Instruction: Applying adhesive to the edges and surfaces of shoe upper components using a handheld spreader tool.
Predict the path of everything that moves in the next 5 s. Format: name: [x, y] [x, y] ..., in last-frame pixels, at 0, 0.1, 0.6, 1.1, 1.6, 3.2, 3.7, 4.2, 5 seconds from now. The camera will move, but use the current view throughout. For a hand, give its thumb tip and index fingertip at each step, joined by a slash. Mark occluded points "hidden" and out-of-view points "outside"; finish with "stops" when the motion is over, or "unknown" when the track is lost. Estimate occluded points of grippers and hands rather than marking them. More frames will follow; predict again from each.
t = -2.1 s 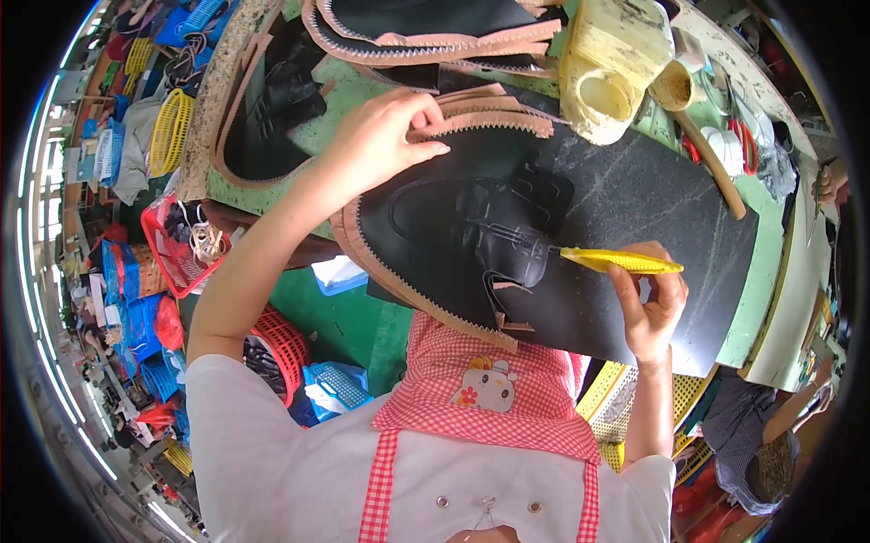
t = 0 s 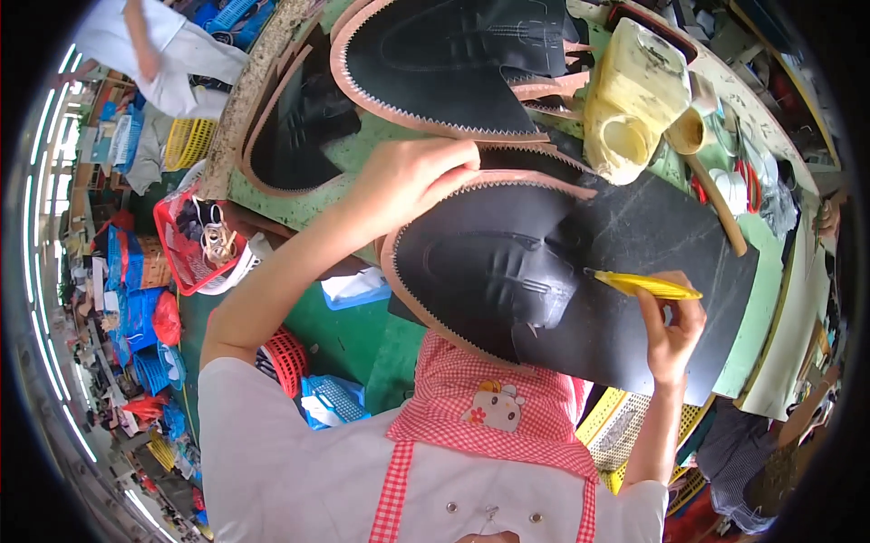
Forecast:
yellow glue spreader: [646, 285] [663, 284] [669, 278] [682, 277] [661, 138] [611, 261] [644, 269] [612, 255] [653, 253]
black shoe upper with tan trim: [483, 267] [489, 271] [501, 283] [450, 26] hidden hidden hidden hidden hidden
left hand: [462, 172]/[458, 162] [479, 174]/[482, 161] [490, 201]/[481, 185] [451, 136]/[522, 65] [449, 14]/outside [454, 29]/[461, 10] [450, 145]/[442, 131] outside [416, 165]/[418, 132]
right hand: [639, 287]/[643, 283] [653, 288]/[662, 284] [666, 288]/[671, 279] [677, 284]/[685, 272] [668, 154]/[676, 150] [609, 270]/[612, 264] [638, 278]/[646, 275] [618, 263]/[623, 258] [652, 262]/[661, 249]

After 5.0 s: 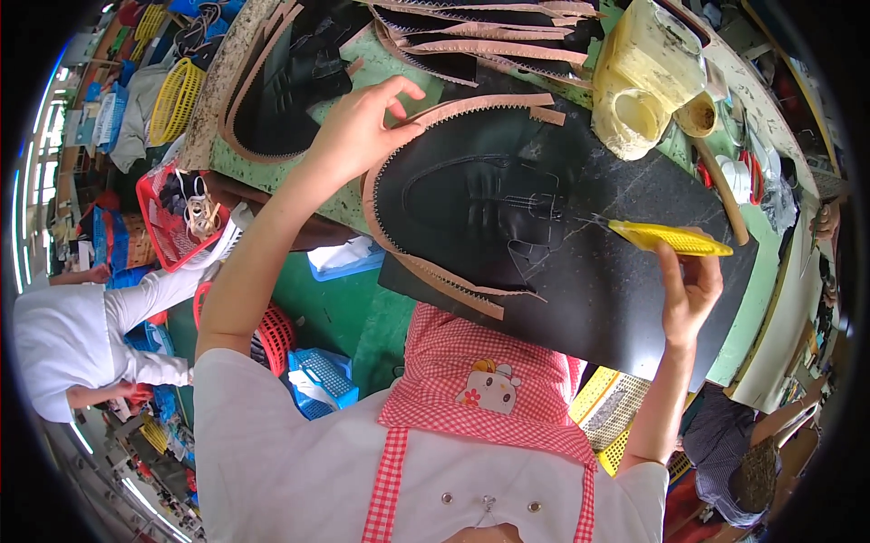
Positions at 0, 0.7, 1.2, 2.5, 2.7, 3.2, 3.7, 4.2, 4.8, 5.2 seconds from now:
yellow glue spreader: [666, 239] [606, 239] [694, 186] [677, 100] stops
bright green plastic basket: hidden hidden hidden [300, 172] [300, 172] [300, 172] [316, 152] [324, 186] [262, 342] [280, 385]
stack of black shoe uppers: hidden hidden hidden [304, 169] [304, 169] [304, 169] [316, 150] [323, 186] [272, 342] [268, 378]
black shoe upper with tan trim: [469, 194] [454, 60] outside hidden hidden hidden hidden hidden hidden hidden
right hand: [660, 248]/[669, 235] [606, 242]/[610, 238] [686, 191]/[695, 176] [472, 314]/[479, 318] [413, 332]/[419, 326] [357, 176]/[362, 179] [357, 153]/[362, 157] [383, 166]/[394, 168] [342, 322]/[350, 314] [364, 416]/[370, 383]

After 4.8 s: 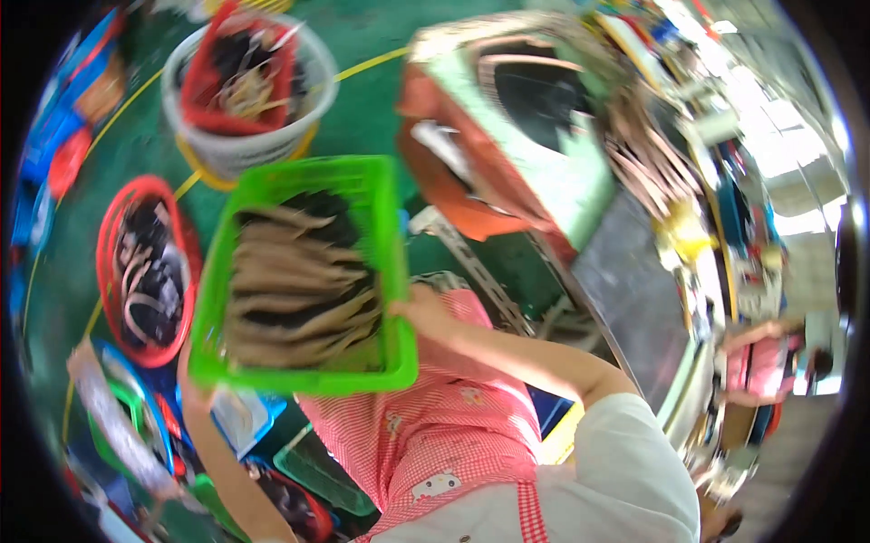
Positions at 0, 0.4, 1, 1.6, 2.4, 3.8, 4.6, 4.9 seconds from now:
bright green plastic basket: [306, 276] [421, 327] [669, 455] [591, 508] [586, 464] stops
stack of black shoe uppers: [299, 285] [361, 329] [679, 461] [598, 511] [600, 469] [620, 445] [681, 357] [687, 349]
left hand: [206, 352]/[208, 335] [217, 437]/[219, 411] [606, 472]/[629, 420] [541, 530]/[566, 507] [527, 468]/[522, 464] [610, 427]/[602, 415] [708, 302]/[688, 296] [701, 316]/[699, 288]
right hand: [392, 305]/[394, 301] [517, 392]/[512, 359] [624, 519]/[628, 503] outside [579, 525]/[594, 518] [589, 442]/[606, 450] [669, 349]/[689, 349] [671, 319]/[690, 320]

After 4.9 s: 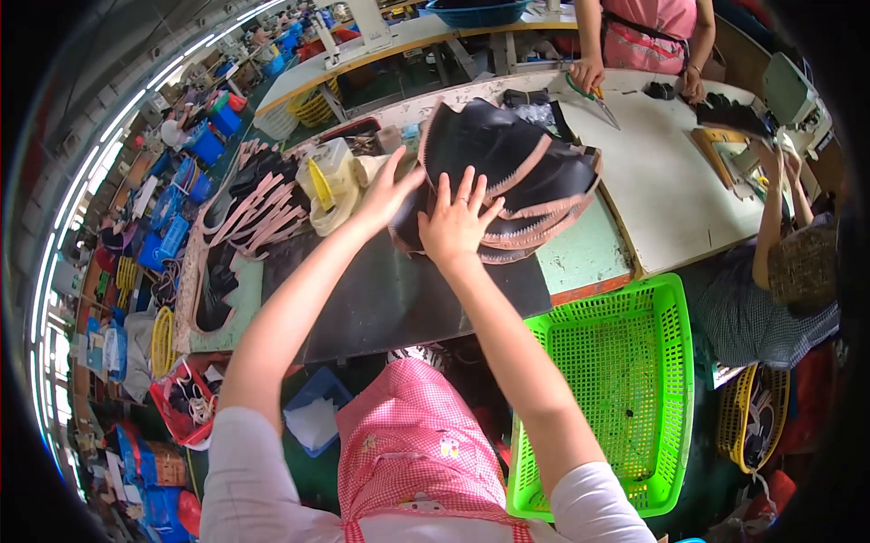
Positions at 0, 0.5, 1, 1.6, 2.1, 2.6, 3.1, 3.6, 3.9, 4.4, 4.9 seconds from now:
yellow glue spreader: [321, 185] [321, 185] [321, 185] [321, 185] [321, 185] [321, 185] [321, 185] [321, 185] [321, 185] [321, 185] [326, 165]
stack of black shoe uppers: [500, 183] [493, 187] [534, 198] [515, 196] [470, 204] [471, 210] [479, 208] [448, 220] [423, 207] stops
black shoe upper with tan trim: hidden hidden hidden hidden hidden hidden hidden hidden hidden [308, 315] [276, 307]
left hand: [414, 174]/[404, 154] [370, 475]/[376, 465] [399, 450]/[409, 451] [339, 422]/[342, 427] [437, 254]/[400, 218] [438, 249]/[415, 220] [447, 255]/[433, 224] [415, 281]/[406, 250] [334, 319]/[333, 284] [274, 326]/[285, 296] [265, 317]/[247, 283]
right hand: [424, 216]/[446, 176] [515, 179]/[538, 133] [555, 167]/[573, 130] [573, 190]/[603, 167] [505, 224]/[529, 174] [501, 203]/[531, 171] [521, 202]/[533, 169] [503, 278]/[507, 250] [440, 281]/[442, 249] [343, 259]/[360, 249] [335, 167]/[344, 167]

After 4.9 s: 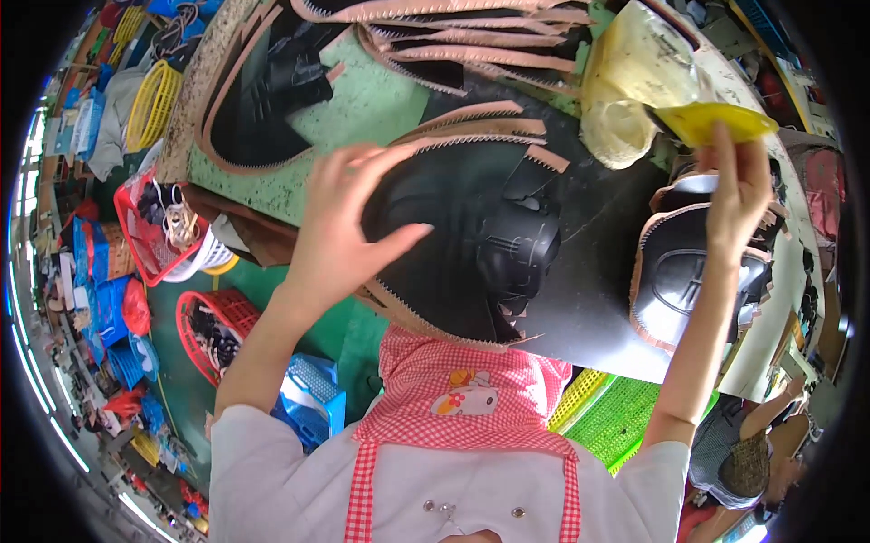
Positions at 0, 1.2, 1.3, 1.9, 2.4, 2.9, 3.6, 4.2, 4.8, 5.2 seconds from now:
yellow glue spreader: [714, 124] [600, 249] [599, 252] [636, 252] [684, 271] [587, 251] [616, 265] [630, 262] [598, 272] [628, 275]
black shoe upper with tan trim: [462, 233] [452, 236] [450, 236] [447, 233] [325, 115] [267, 103] hidden hidden hidden hidden
black shoe upper with tan trim: hidden hidden hidden hidden [458, 255] [454, 247] [278, 99] [270, 94] hidden hidden
black shoe upper with tan trim: hidden hidden hidden hidden hidden hidden [444, 241] [416, 209] [276, 97] [276, 97]
left hand: [412, 225]/[403, 145] [417, 202]/[421, 141] [417, 182]/[414, 141] [422, 143]/[417, 133] [220, 70]/[217, 65] [409, 184]/[400, 159] [198, 70]/[189, 52] [330, 127]/[320, 121] [423, 158]/[417, 125] [438, 149]/[440, 117]
right hand: [706, 123]/[701, 124] [582, 257]/[587, 244] [583, 256]/[591, 242] [627, 260]/[643, 236] [672, 271]/[687, 252] [582, 261]/[586, 247] [602, 269]/[610, 255] [616, 268]/[630, 250] [590, 281]/[600, 271] [613, 281]/[628, 267]

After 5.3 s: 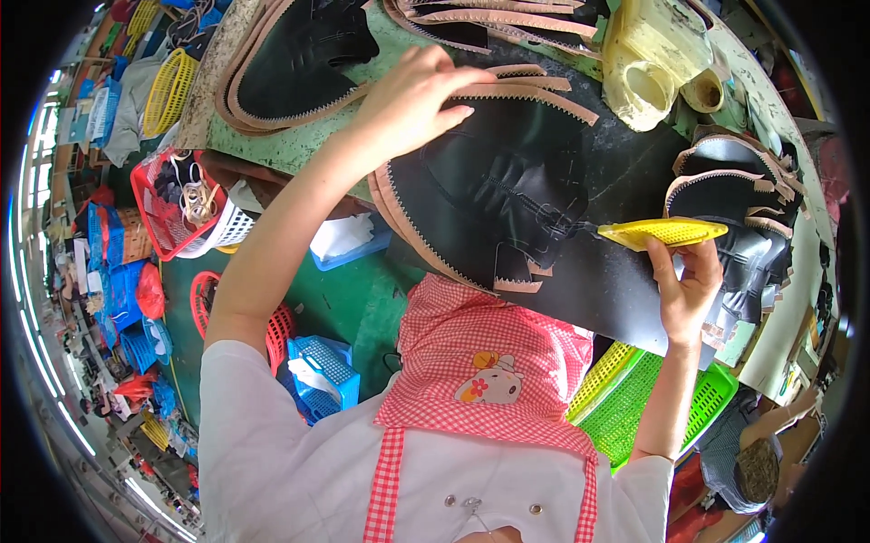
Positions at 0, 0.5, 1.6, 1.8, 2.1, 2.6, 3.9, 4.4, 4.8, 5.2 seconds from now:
yellow glue spreader: [661, 233] [685, 244] [677, 203] [618, 158] [621, 135] [676, 67] stops
stack of black shoe uppers: [734, 217] [734, 217] [734, 217] [734, 217] [734, 217] [734, 217] [729, 261] [734, 283] [734, 280] [744, 263]
black shoe upper with tan trim: [492, 187] [410, 100] hidden hidden hidden hidden hidden hidden hidden hidden
black shoe upper with tan trim: hidden [489, 219] [324, 76] [301, 54] [301, 54] hidden hidden hidden hidden hidden
black shoe upper with tan trim: hidden hidden [484, 142] [484, 142] [473, 144] [301, 61] stops
left hand: [466, 112]/[469, 84] [322, 37]/[314, 32] [239, 40]/[232, 30] [305, 35]/[301, 16] [423, 102]/[405, 71] [215, 47]/[197, 28] [708, 219]/[699, 176] [641, 317]/[648, 279] [646, 268]/[664, 225] [553, 320]/[587, 264]
right hand: [646, 242]/[661, 227] [670, 251]/[685, 235] [663, 209]/[675, 190] [612, 169]/[619, 150] [621, 149]/[631, 132] [702, 115]/[723, 118] [684, 328]/[723, 320] [680, 367]/[704, 352] [673, 342]/[681, 307] [617, 391]/[632, 347]

